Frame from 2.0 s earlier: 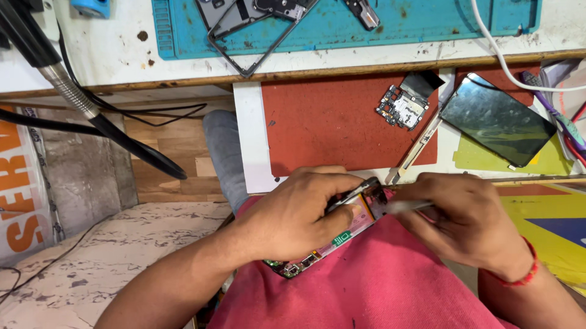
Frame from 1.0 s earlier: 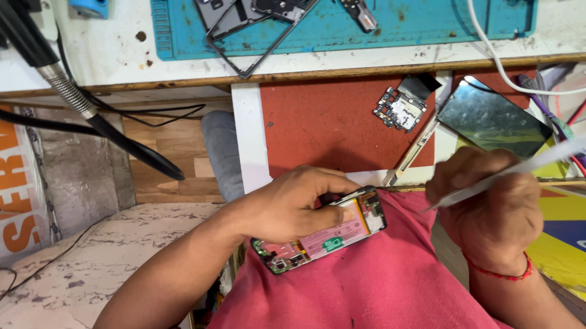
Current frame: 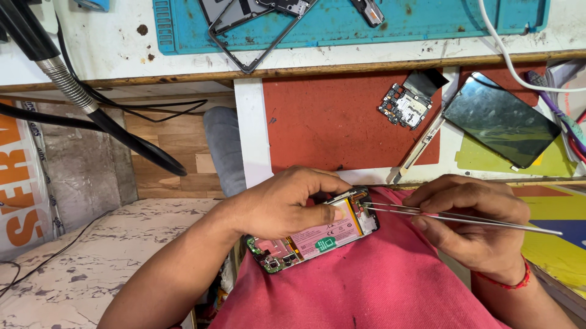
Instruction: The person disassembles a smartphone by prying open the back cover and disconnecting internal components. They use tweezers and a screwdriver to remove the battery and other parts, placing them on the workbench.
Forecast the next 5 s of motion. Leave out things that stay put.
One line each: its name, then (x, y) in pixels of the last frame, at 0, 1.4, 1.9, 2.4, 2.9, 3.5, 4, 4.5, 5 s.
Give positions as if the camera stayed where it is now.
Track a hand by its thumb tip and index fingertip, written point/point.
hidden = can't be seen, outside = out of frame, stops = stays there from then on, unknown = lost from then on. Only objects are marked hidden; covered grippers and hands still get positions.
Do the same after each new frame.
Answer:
opened smartphone with exposed battery: (314, 231) (315, 235) (317, 234) (315, 238) (318, 244) (342, 206) (323, 206) (326, 222) (320, 215)
long metal tweezers: (462, 218) (433, 181) (448, 210) (430, 238) (400, 226) (485, 200) (433, 232) (424, 228) (434, 229)
left hand: (337, 215)/(356, 200) (339, 221)/(360, 206) (344, 219)/(360, 205) (350, 219)/(357, 210) (353, 227)/(351, 222) (346, 191)/(362, 176) (327, 175)/(345, 164) (332, 184)/(349, 176) (331, 180)/(348, 168)
right hand: (418, 219)/(428, 210) (410, 192)/(403, 186) (416, 209)/(401, 195) (381, 216)/(375, 199) (385, 229)/(386, 209) outside/(490, 184) (412, 232)/(421, 226) (405, 237)/(404, 224) (412, 217)/(418, 222)

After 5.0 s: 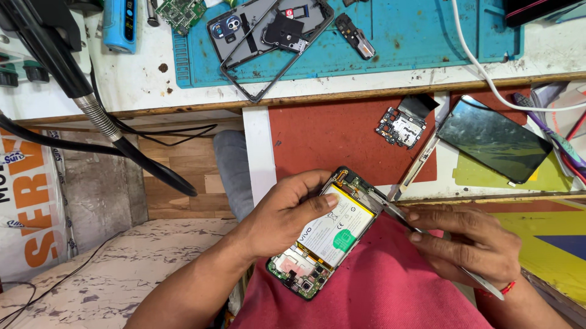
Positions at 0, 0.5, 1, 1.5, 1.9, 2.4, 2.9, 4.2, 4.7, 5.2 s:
opened smartphone with exposed battery: (327, 232) (356, 236) (360, 234) (365, 229) (369, 234) (366, 232) (360, 229) (351, 227) (342, 229) (345, 228)
long metal tweezers: (435, 245) (458, 246) (463, 262) (451, 277) (458, 228) (431, 209) (418, 255) (433, 192) (462, 205) (455, 221)
left hand: (336, 199)/(352, 188) (328, 239)/(348, 217) (330, 243)/(349, 217) (333, 245)/(348, 215) (341, 250)/(353, 220) (336, 243)/(351, 219) (331, 231)/(344, 220) (335, 224)/(340, 219) (332, 221)/(340, 216) (315, 222)/(316, 226)
right hand: (414, 234)/(419, 238) (455, 255)/(459, 243) (442, 259)/(448, 254) (426, 268)/(434, 258) (446, 234)/(438, 233) (442, 201)/(432, 212) (385, 236)/(387, 221) (431, 189)/(420, 185) (434, 215)/(432, 203) (418, 234)/(417, 218)

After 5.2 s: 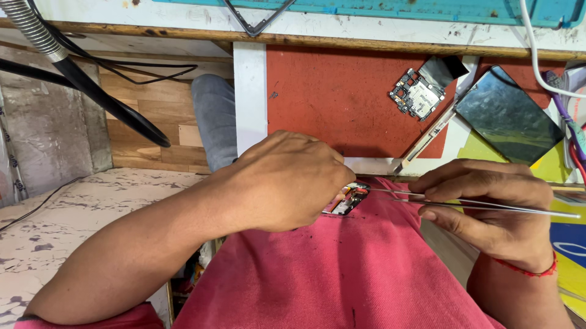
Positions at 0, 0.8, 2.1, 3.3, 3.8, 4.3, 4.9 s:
opened smartphone with exposed battery: (346, 199) (347, 201) (351, 213) (338, 167) (357, 172) (371, 177) (359, 185)
long metal tweezers: (472, 203) (468, 190) (407, 142) (459, 137) (435, 143) (464, 135) (449, 146)
left hand: (314, 189)/(314, 194) (305, 189)/(307, 190) (326, 188)/(337, 191) (342, 163)/(348, 150) (363, 164)/(363, 153) (368, 155)/(372, 142) (354, 140)/(358, 136)
right hand: (426, 213)/(429, 195) (419, 200)/(424, 186) (399, 167)/(401, 169) (414, 141)/(407, 125) (384, 149)/(384, 148) (409, 140)/(396, 123) (392, 147)/(383, 133)

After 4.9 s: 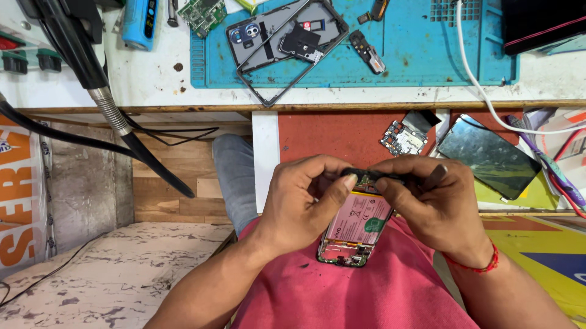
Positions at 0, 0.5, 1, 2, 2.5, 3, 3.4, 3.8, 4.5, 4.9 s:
long metal tweezers: (428, 182) (432, 181) (436, 183) (435, 202) (422, 193) (407, 211) (397, 218) (438, 211) (439, 187) (436, 189)
left hand: (349, 182)/(352, 179) (341, 195)/(350, 172) (351, 206)/(358, 184) (341, 204)/(348, 181) (346, 200)/(351, 180) (348, 199)/(352, 186) (347, 197)/(351, 190) stops
right hand: (382, 185)/(373, 174) (386, 187)/(379, 164) (383, 193)/(386, 174) (378, 197)/(385, 165) (368, 193)/(376, 170) (371, 192)/(371, 182) (367, 192)/(371, 183) (380, 198)/(388, 169) (380, 184)/(388, 170) (375, 187)/(387, 171)

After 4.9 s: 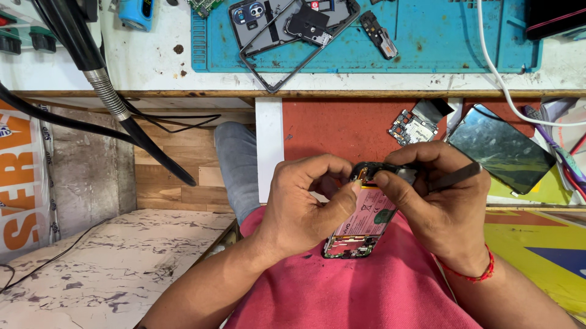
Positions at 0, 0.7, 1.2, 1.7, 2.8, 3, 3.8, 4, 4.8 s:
long metal tweezers: (447, 181) (454, 177) (452, 175) (451, 177) (438, 164) (437, 163) (447, 159) (443, 156) (505, 195)
left hand: (356, 187)/(354, 182) (364, 186)/(358, 181) (370, 186)/(363, 183) (369, 181)/(361, 181) (361, 180)/(365, 173) (362, 178)/(365, 172) (364, 174)/(366, 170) (365, 176)/(366, 171) (357, 165)/(366, 161)
right hand: (382, 178)/(395, 161) (386, 183)/(397, 161) (389, 185)/(395, 163) (391, 183)/(394, 161) (383, 172)/(382, 159) (381, 170)/(383, 158) (389, 169)/(386, 155) (387, 170)/(385, 156) (495, 198)/(458, 180)

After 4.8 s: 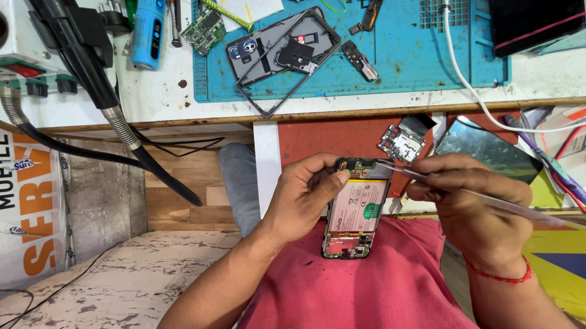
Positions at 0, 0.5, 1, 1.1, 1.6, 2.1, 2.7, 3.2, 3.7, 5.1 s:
opened smartphone with exposed battery: (357, 208) (358, 209) (365, 213) (365, 211) (362, 208) (365, 209) (366, 210) (366, 210) (366, 212) (378, 217)
long metal tweezers: (476, 195) (456, 212) (458, 225) (460, 226) (457, 227) (456, 225) (464, 230) (461, 232) (463, 234) (433, 182)
left hand: (344, 176)/(352, 172) (348, 179)/(355, 174) (359, 190)/(365, 182) (357, 188)/(365, 181) (354, 186)/(360, 156) (359, 186)/(367, 165) (363, 186)/(371, 170) (362, 184)/(368, 174) (363, 187)/(367, 177) (372, 203)/(375, 189)
right hand: (466, 198)/(435, 183) (416, 210)/(427, 194) (417, 210)/(430, 202) (416, 209)/(430, 203) (413, 204)/(424, 200) (415, 201)/(422, 200) (412, 206)/(424, 205) (412, 204)/(422, 206) (412, 209)/(426, 207) (392, 204)/(395, 192)

